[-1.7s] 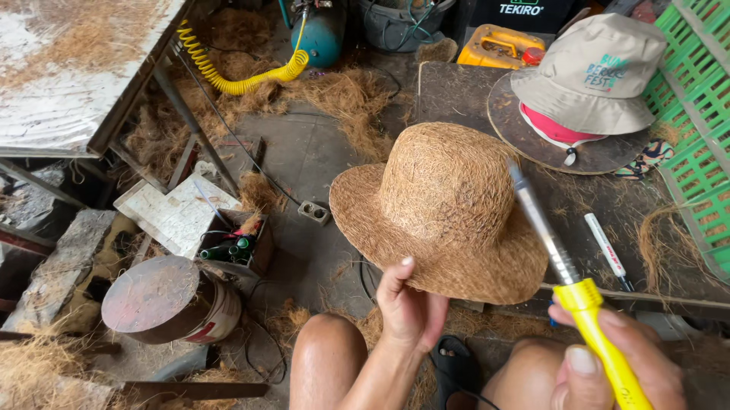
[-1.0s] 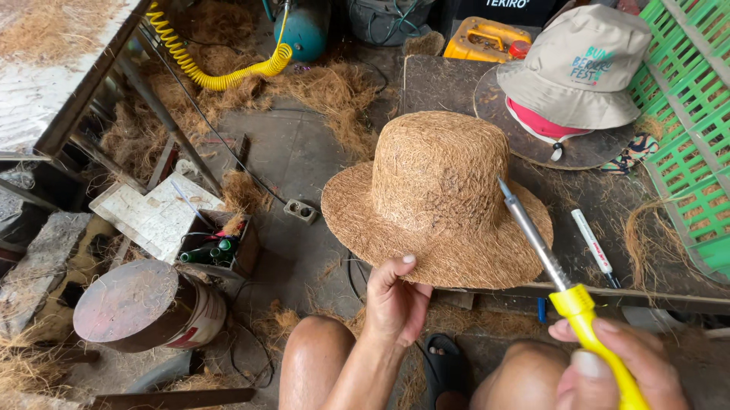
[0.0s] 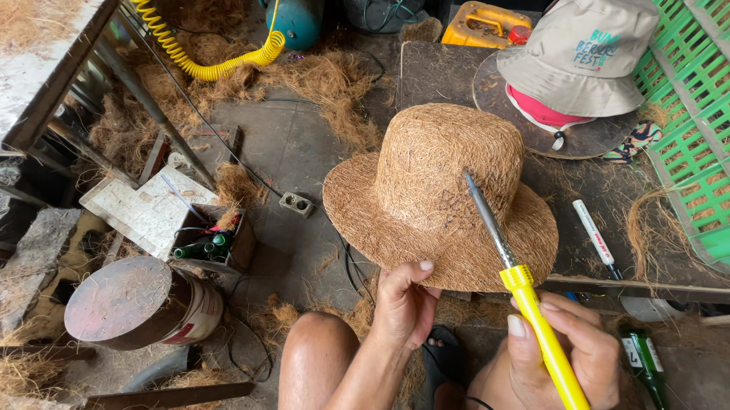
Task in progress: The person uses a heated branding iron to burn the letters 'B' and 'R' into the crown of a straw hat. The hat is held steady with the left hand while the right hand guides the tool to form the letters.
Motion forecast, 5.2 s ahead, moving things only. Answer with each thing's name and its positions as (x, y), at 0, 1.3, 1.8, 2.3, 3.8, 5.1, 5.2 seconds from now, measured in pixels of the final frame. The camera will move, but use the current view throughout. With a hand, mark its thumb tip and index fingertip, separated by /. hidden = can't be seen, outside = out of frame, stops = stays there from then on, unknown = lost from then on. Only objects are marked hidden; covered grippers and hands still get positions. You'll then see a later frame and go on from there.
brown woven straw hat: (441, 199) (403, 216) (411, 212) (423, 209) stops
yellow-handled soldering iron: (519, 284) (618, 203) (619, 206) (620, 209) (598, 200) stops
left hand: (432, 270)/(409, 291) (312, 244)/(352, 200) (329, 249)/(372, 206) (370, 257)/(394, 226) stops
right hand: (522, 315)/(546, 313) (718, 220)/(680, 225) unknown

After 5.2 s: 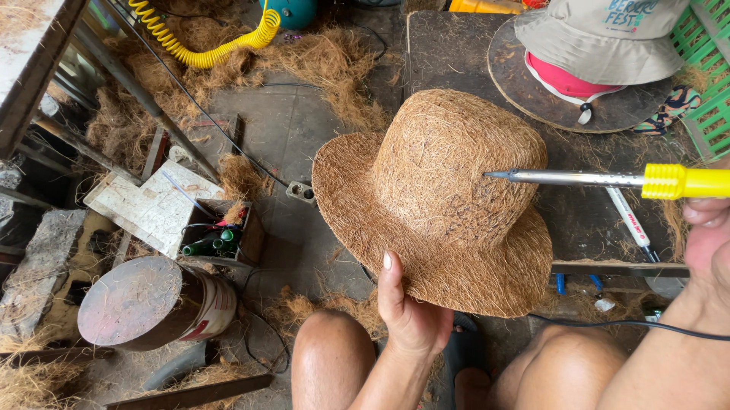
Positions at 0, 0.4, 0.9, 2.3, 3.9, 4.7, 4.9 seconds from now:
brown woven straw hat: (441, 203) (441, 202) (439, 202) (439, 203) (439, 202) (441, 198) (455, 190)
yellow-handled soldering iron: (635, 180) (636, 184) (636, 192) (632, 192) (643, 195) (606, 282) (598, 282)
left hand: (388, 256)/(413, 220) (388, 256)/(412, 218) (386, 256)/(410, 218) (386, 257)/(406, 217) (382, 255)/(401, 214) (393, 251)/(416, 213) (434, 257)/(430, 213)
right hand: outside/(719, 185) outside/(719, 193) outside/(727, 192) outside outside (658, 337)/(655, 294) (616, 335)/(638, 294)

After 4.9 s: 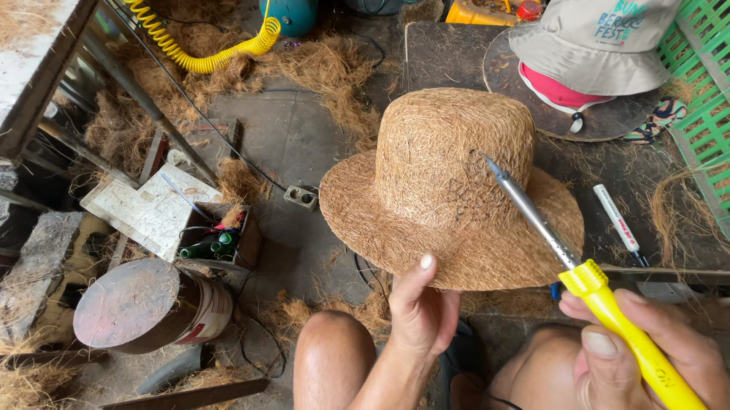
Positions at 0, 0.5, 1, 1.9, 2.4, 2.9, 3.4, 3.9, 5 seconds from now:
yellow-handled soldering iron: (586, 281) (610, 301) (564, 284) (611, 265) (562, 279) (527, 278) (542, 276) (557, 276) (557, 272)
left hand: (430, 258)/(427, 217) (463, 265)/(452, 229) (467, 271)/(437, 220) (436, 259)/(440, 234) (432, 260)/(433, 236) (435, 258)/(424, 219) (435, 261)/(427, 229) (429, 260)/(435, 239) (414, 258)/(425, 235)
right hand: (603, 332)/(623, 293) (653, 338)/(664, 343) (579, 314)/(589, 303) (645, 341)/(654, 301) (555, 318)/(592, 303) (520, 311)/(540, 302) (541, 308)/(568, 298) (564, 297)/(585, 288) (564, 299)/(588, 278)

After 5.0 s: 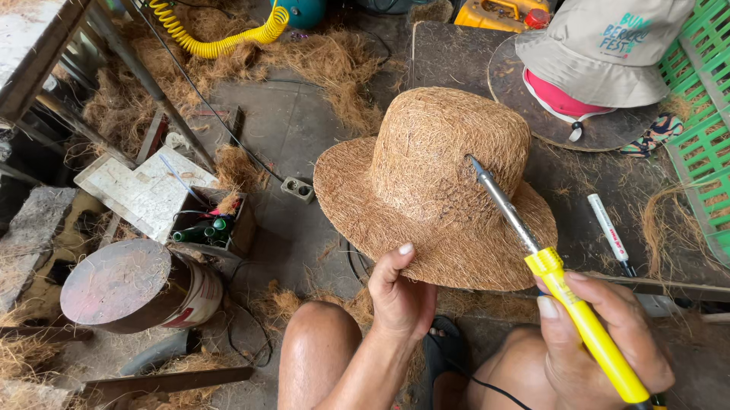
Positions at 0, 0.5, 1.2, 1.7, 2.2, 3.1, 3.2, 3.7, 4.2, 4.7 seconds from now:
left hand: (409, 250)/(422, 229) (407, 250)/(413, 218) (406, 250)/(416, 222) (406, 250)/(412, 217) (404, 249)/(409, 217) (404, 250)/(410, 216) (404, 248)/(409, 215) (403, 249)/(413, 220) (403, 249)/(412, 218) (404, 250)/(416, 225)

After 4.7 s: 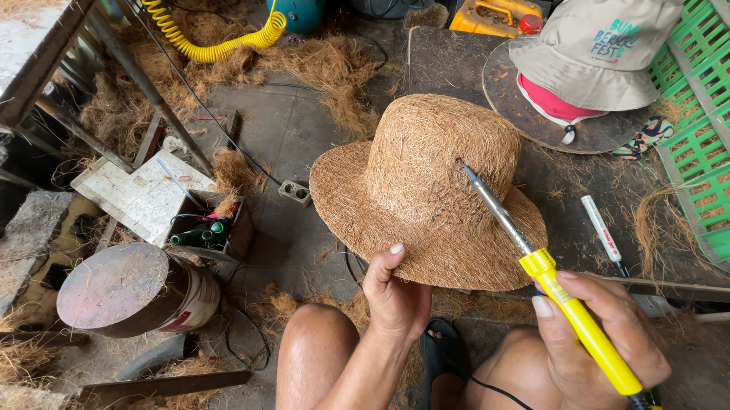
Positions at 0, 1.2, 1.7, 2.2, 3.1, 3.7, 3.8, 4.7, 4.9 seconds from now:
brown woven straw hat: (431, 195) (431, 195) (432, 195) (432, 195) (433, 197) (436, 197) (438, 196) (450, 190) (450, 188)
yellow-handled soldering iron: (543, 271) (544, 272) (545, 272) (547, 273) (542, 275) (556, 282) (544, 279) stops
left hand: (400, 251)/(412, 226) (400, 250)/(411, 227) (401, 249)/(413, 225) (401, 250)/(411, 220) (397, 247)/(411, 229) (401, 251)/(417, 232) (405, 251)/(421, 235) (453, 261)/(431, 287) (454, 261)/(427, 288)
right hand: (549, 298)/(570, 280) (549, 298)/(567, 280) (552, 298)/(569, 280) (552, 298)/(570, 280) (543, 299)/(562, 286) (555, 319)/(579, 297) (545, 316)/(567, 297) (547, 309)/(572, 299) (544, 307)/(569, 300)

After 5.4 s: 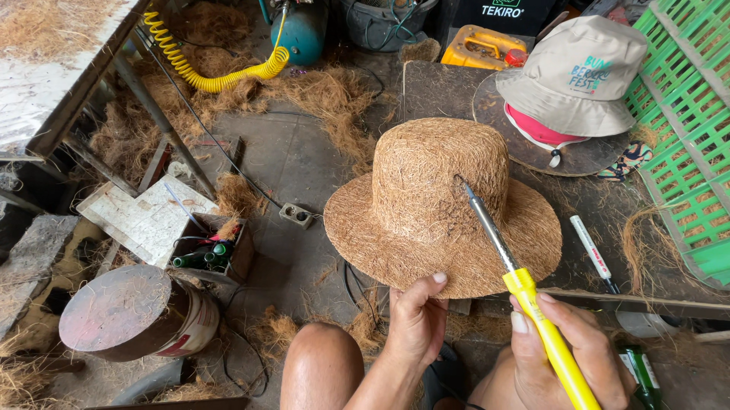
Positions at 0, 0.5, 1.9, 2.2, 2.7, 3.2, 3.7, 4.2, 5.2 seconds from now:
yellow-handled soldering iron: (522, 288) (519, 287) (507, 287) (501, 288) (498, 289) (496, 289) stops
left hand: (444, 281)/(426, 299) (444, 281)/(429, 299) (447, 279)/(436, 290) (448, 278)/(443, 267) (449, 279)/(442, 261) (447, 278)/(434, 246) (447, 279)/(440, 274) (449, 281)/(437, 254) (450, 280)/(439, 251)
right hand: (525, 309)/(544, 304) (524, 308)/(541, 302) (505, 310)/(522, 307) (499, 312)/(514, 308) (489, 312)/(509, 308) (489, 315)/(507, 308) (489, 314)/(507, 309) (488, 318)/(509, 308) (485, 320)/(504, 307)

